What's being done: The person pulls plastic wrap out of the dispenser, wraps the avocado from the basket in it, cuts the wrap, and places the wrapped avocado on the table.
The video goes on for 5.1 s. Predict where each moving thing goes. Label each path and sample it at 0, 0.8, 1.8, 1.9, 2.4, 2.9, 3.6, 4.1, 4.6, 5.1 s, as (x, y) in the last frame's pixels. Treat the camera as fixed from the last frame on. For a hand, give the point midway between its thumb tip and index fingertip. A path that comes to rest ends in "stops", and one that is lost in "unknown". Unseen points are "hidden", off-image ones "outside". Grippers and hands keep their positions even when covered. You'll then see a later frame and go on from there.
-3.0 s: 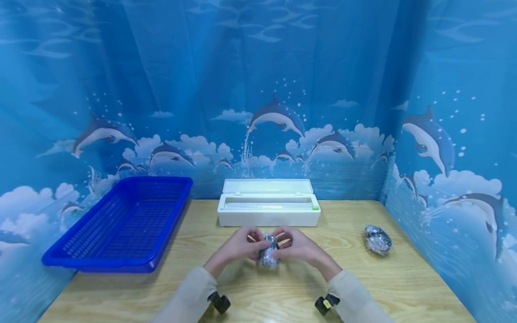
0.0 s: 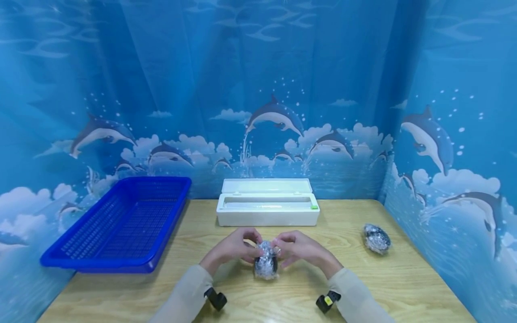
dark avocado in plastic wrap: (266, 260) (267, 261) (267, 261) (268, 260) (268, 259) (268, 258) (268, 242) (276, 240) (277, 233) (306, 233)
left hand: (262, 250) (264, 249) (264, 249) (264, 249) (263, 247) (263, 246) (266, 236) (269, 235) (272, 227) (303, 225)
right hand: (271, 247) (271, 253) (271, 254) (271, 253) (271, 251) (270, 250) (277, 236) (276, 229) (279, 226) (307, 226)

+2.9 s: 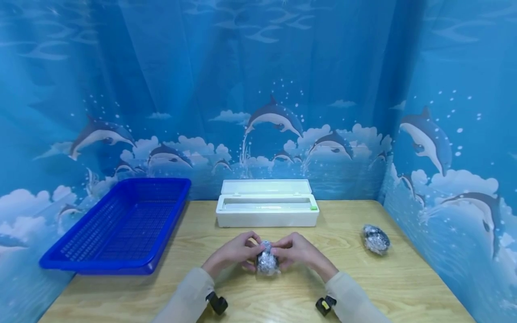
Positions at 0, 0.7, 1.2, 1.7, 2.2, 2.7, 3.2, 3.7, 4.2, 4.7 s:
dark avocado in plastic wrap: (267, 258) (267, 242) (276, 241) (276, 234) (305, 234) (340, 231) (356, 238) (355, 238) (348, 238) (347, 238)
left hand: (263, 247) (265, 237) (269, 236) (271, 228) (302, 226) (337, 225) (349, 231) (347, 230) (341, 229) unknown
right hand: (269, 250) (277, 237) (276, 230) (278, 227) (307, 227) (342, 227) (355, 226) (358, 221) (364, 216) unknown

